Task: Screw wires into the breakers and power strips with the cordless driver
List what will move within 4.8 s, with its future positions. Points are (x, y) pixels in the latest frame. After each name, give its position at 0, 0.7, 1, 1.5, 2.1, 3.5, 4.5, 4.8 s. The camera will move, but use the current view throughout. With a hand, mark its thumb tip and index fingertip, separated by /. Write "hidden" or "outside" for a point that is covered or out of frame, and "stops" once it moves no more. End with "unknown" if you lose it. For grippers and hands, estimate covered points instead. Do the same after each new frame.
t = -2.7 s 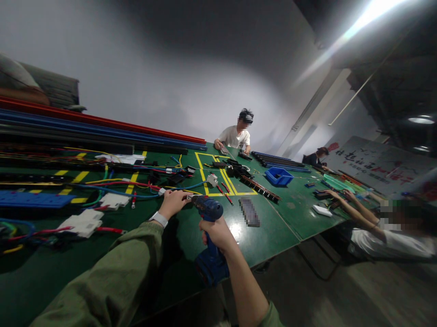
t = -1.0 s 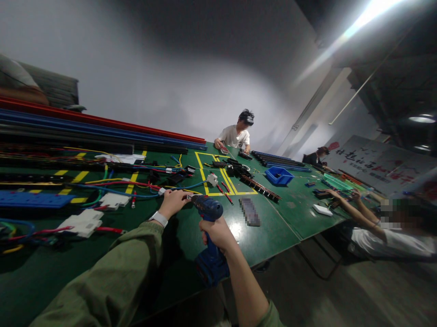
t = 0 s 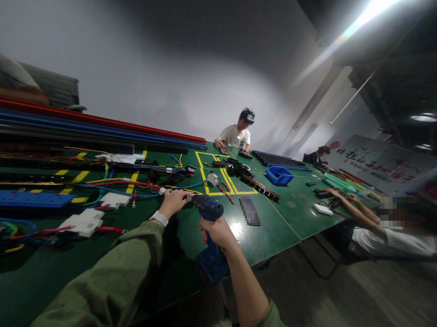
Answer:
blue cordless driver: (212, 233) (213, 233) (214, 233) (214, 232) (214, 233) (215, 234) (278, 229) (292, 216)
right hand: (202, 225)/(202, 221) (202, 225)/(204, 224) (203, 224)/(202, 220) (202, 225)/(203, 220) (202, 224)/(202, 221) (203, 224)/(203, 223) (269, 218)/(269, 215) (285, 207)/(286, 206)

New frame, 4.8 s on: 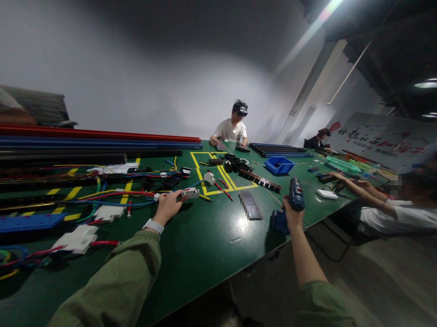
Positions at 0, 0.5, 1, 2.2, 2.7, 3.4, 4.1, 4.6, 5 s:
blue cordless driver: (290, 207) (286, 198) stops
white breaker with attached wires: (187, 193) (185, 189) hidden (179, 188) (180, 188) (186, 194) (187, 196) stops
short red wire: (227, 193) (227, 193) (227, 193) (199, 188) (200, 190) (204, 194) (205, 197) stops
right hand: (284, 198)/(285, 197) (282, 190)/(282, 190) (277, 210)/(282, 205) (199, 188)/(196, 187) (198, 191)/(194, 188) (203, 195)/(199, 195) (255, 208)/(258, 200) (289, 209)/(298, 203) (278, 191)/(281, 189)

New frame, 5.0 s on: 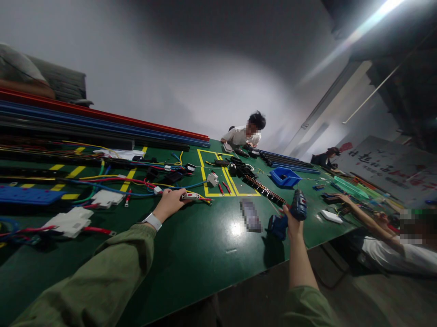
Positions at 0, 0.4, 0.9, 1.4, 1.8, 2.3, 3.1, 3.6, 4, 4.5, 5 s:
blue cordless driver: (290, 215) (287, 218) (237, 239) (220, 244) (219, 243) (219, 244) stops
right hand: (284, 206)/(287, 204) (280, 210)/(282, 206) (228, 224)/(227, 224) (209, 229)/(213, 225) (209, 228)/(212, 224) (209, 230)/(211, 227) (210, 231)/(207, 219) (208, 231)/(210, 227) stops

